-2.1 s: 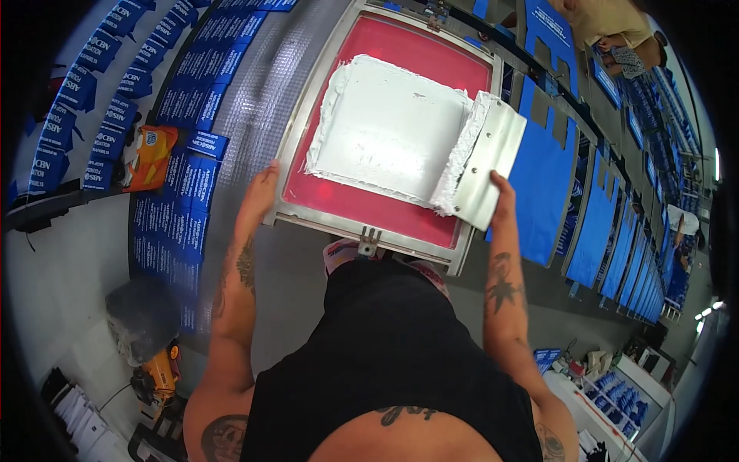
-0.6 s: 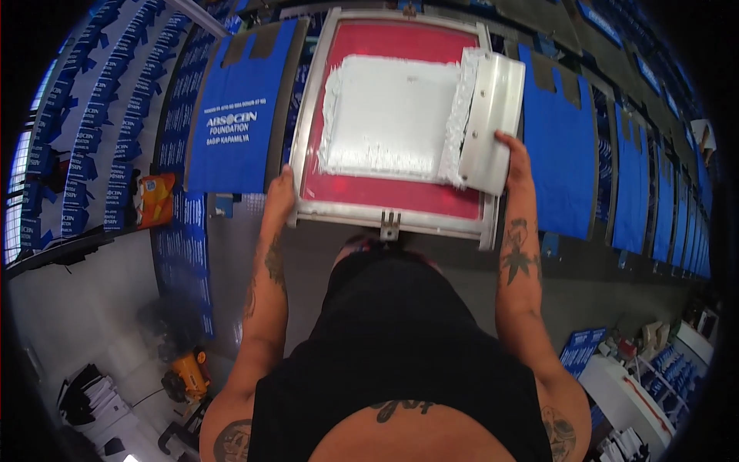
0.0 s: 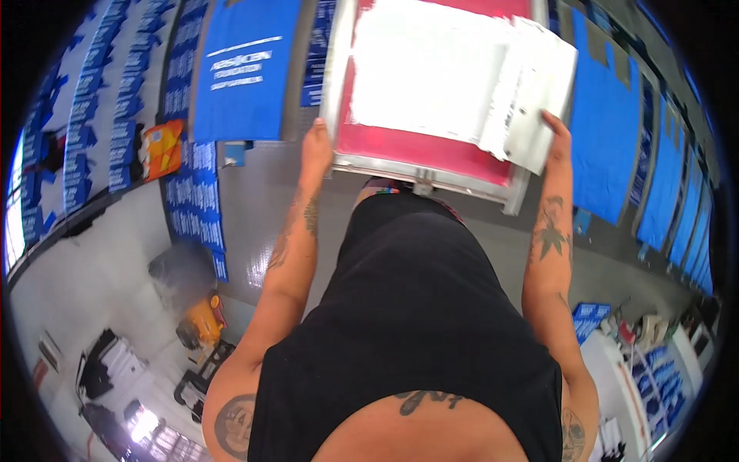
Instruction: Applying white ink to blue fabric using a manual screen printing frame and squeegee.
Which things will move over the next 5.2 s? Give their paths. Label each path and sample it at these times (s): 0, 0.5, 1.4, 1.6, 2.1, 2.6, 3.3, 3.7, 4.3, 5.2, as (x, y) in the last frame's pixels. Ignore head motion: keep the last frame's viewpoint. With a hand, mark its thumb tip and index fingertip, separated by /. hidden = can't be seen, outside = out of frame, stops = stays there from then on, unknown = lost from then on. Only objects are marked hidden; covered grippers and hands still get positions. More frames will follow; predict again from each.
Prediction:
metal squeegee: (531, 97) (426, 34) (456, 33) (441, 112) (450, 81) (455, 21) (431, 11) outside (421, 0) (527, 95)
left hand: (322, 119)/(328, 128) (345, 82)/(328, 59) (396, 26)/(404, 22) (375, 99)/(383, 93) (390, 71)/(397, 62) (400, 9)/(405, 4) (407, 142)/(395, 151) (423, 191)/(416, 210) (427, 199)/(424, 218) (332, 119)/(320, 122)
right hand: (544, 112)/(532, 109) (474, 38)/(465, 23) (502, 56)/(505, 43) (494, 133)/(495, 112) (499, 103)/(504, 91) (499, 42)/(501, 30) (476, 26)/(478, 16) (471, 8)/outside (466, 13)/outside (532, 110)/(535, 109)

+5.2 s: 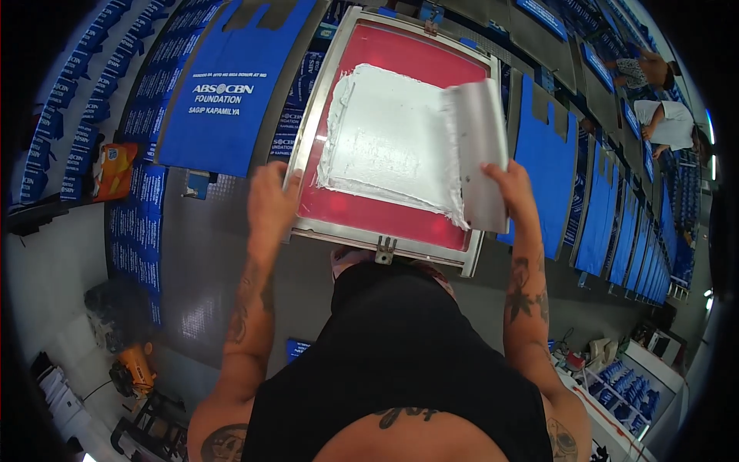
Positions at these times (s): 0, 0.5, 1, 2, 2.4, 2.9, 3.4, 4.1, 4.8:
aluminium screen printing frame with red mesh: (400, 136) (478, 162) (523, 173) stops
metal squeegee: (477, 156) (544, 200) (569, 197) (546, 147) (526, 207) (526, 175) (525, 181) (534, 140) (526, 127)
left hand: (297, 169)/(283, 171) (368, 179)/(361, 189) (453, 190)/(436, 201) (443, 190)/(427, 191) (496, 199)/(505, 188) (499, 155)/(502, 153) (498, 163)/(501, 161) (511, 128)/(509, 120) (500, 253)/(490, 264)
right hand: (481, 170)/(483, 168) (549, 212)/(537, 205) (576, 205)/(565, 200) (560, 177)/(557, 162) (537, 226)/(539, 209) (547, 192)/(546, 180) (546, 195)/(544, 185) (559, 158)/(555, 147) (550, 149)/(547, 131)

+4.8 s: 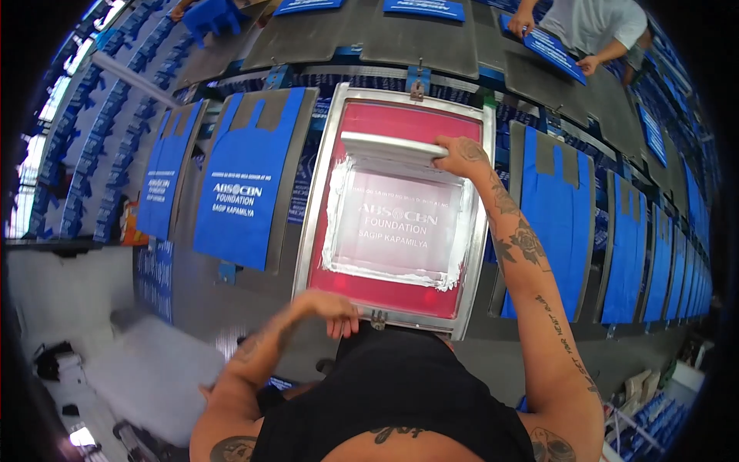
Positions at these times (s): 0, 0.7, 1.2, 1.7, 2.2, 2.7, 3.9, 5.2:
aluminium screen printing frame with red mesh: (397, 210) (392, 220) (395, 213) (395, 222) (418, 225) (427, 224) (435, 217) (435, 217)
metal squeegee: (394, 149) (393, 133) (384, 208) (439, 232) (497, 242) (507, 233) (423, 188) (448, 201)
left hand: (362, 303)/(359, 315) (377, 323)/(377, 341) (387, 323)/(384, 338) (330, 283)/(320, 283) (303, 266)/(313, 277) (319, 261)/(325, 270) (359, 232)/(351, 210) (395, 198)/(399, 191)
right hand: (435, 164)/(435, 143) (424, 145)/(423, 123) (426, 220)/(417, 206) (457, 257)/(466, 248) (506, 260)/(496, 253) (518, 250)/(511, 246) (461, 195)/(455, 182) (478, 220)/(481, 206)

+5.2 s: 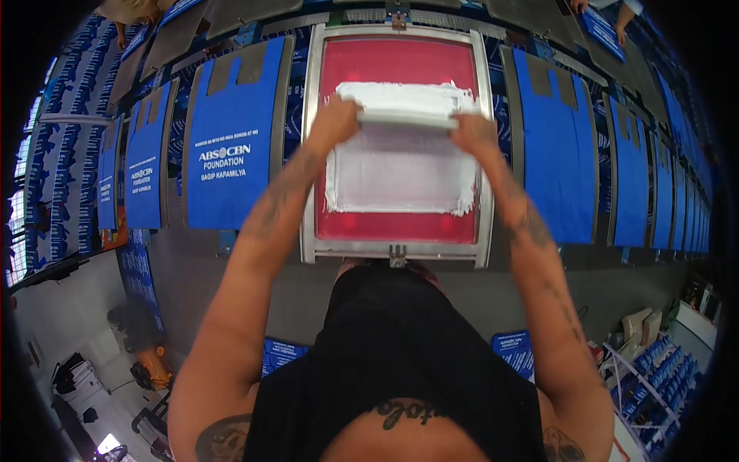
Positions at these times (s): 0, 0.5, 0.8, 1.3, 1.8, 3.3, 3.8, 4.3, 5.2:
aluminium screen printing frame with red mesh: (398, 143) (398, 143) (398, 143) (398, 143) (383, 147) (390, 147) (389, 144) (387, 148) (390, 142)
metal squeegee: (405, 124) (397, 136) (407, 80) (380, 86) (364, 81) (381, 200) (394, 124) (384, 93) (393, 224)
left hand: (345, 131)/(350, 123) (345, 140)/(350, 130) (351, 89)/(350, 78) (357, 155)/(353, 140) (391, 255)/(391, 277) (406, 261)/(411, 271) (397, 254)/(392, 259) (390, 261)/(397, 273) (341, 226)/(350, 212)
right hand: (443, 139)/(444, 124) (446, 143)/(443, 130) (450, 94)/(447, 77) (427, 94)/(423, 78) (411, 82)/(404, 62) (435, 196)/(419, 185) (452, 148)/(443, 125) (432, 105)/(424, 87) (445, 224)/(441, 208)

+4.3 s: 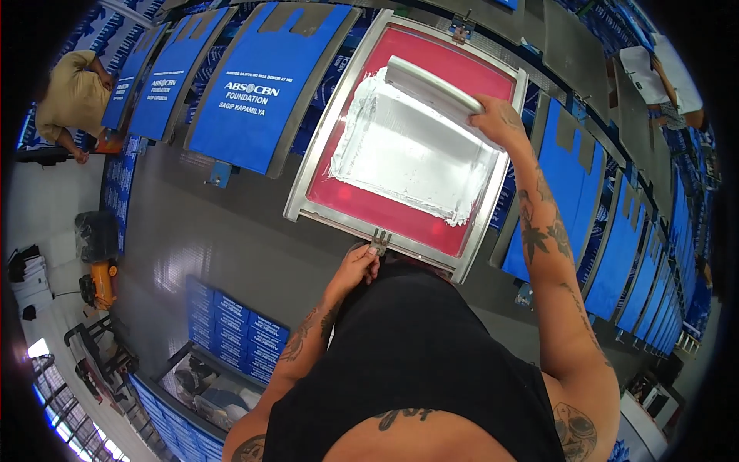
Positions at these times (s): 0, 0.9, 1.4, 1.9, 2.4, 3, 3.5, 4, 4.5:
metal squeegee: (434, 91) (394, 211) (398, 203) (452, 75) (422, 73) (423, 60) (422, 70) (407, 142) (433, 166)
left hand: (376, 247)/(377, 262) (345, 194)/(358, 184) (346, 185)/(357, 182) (401, 64)/(409, 53) (358, 247)/(340, 267) (370, 247)/(370, 270) (373, 251)/(375, 272) (389, 250)/(395, 262) (361, 232)/(353, 242)
right hand: (473, 119)/(472, 102) (441, 231)/(443, 215) (441, 230)/(441, 216) (487, 104)/(488, 89) (456, 93)/(460, 81) (457, 78)/(450, 54) (454, 87)/(454, 64) (453, 158)/(444, 144) (459, 203)/(470, 187)

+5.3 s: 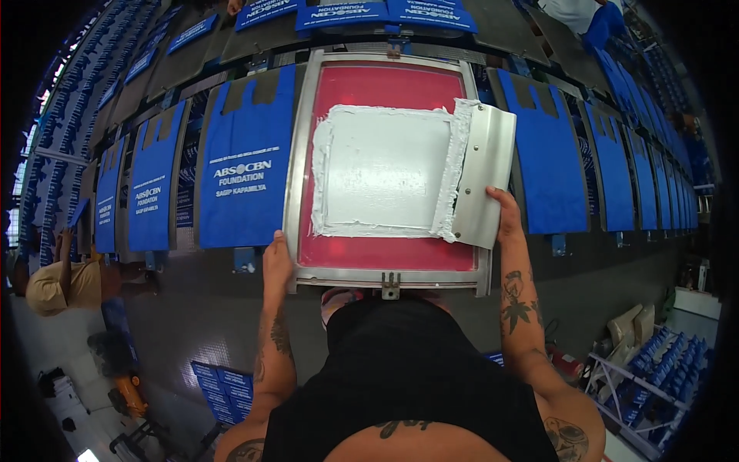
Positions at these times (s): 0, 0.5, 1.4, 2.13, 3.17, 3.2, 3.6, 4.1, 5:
aluminium screen printing frame with red mesh: (390, 167) (405, 157) (407, 165) (407, 165) (407, 165) (407, 165) (407, 165) (407, 165) (394, 176)
metal squeegee: (478, 174) (483, 149) (398, 118) (421, 241) (422, 198) (424, 214) (417, 124) (414, 95) (387, 95)
left hand: (277, 230)/(286, 245) (303, 210)/(308, 225) (315, 205)/(314, 209) (369, 249)/(378, 231) (370, 191)/(374, 184) (367, 214)/(374, 208) (374, 129)/(372, 124) (372, 105)/(367, 93) (417, 270)/(415, 292)
right hand: (490, 186)/(477, 182) (493, 156)/(483, 160) (432, 127)/(431, 115) (470, 244)/(464, 228) (470, 194)/(463, 183) (473, 217)/(465, 205) (459, 131)/(454, 122) (453, 105)/(448, 94) (424, 99)/(414, 86)

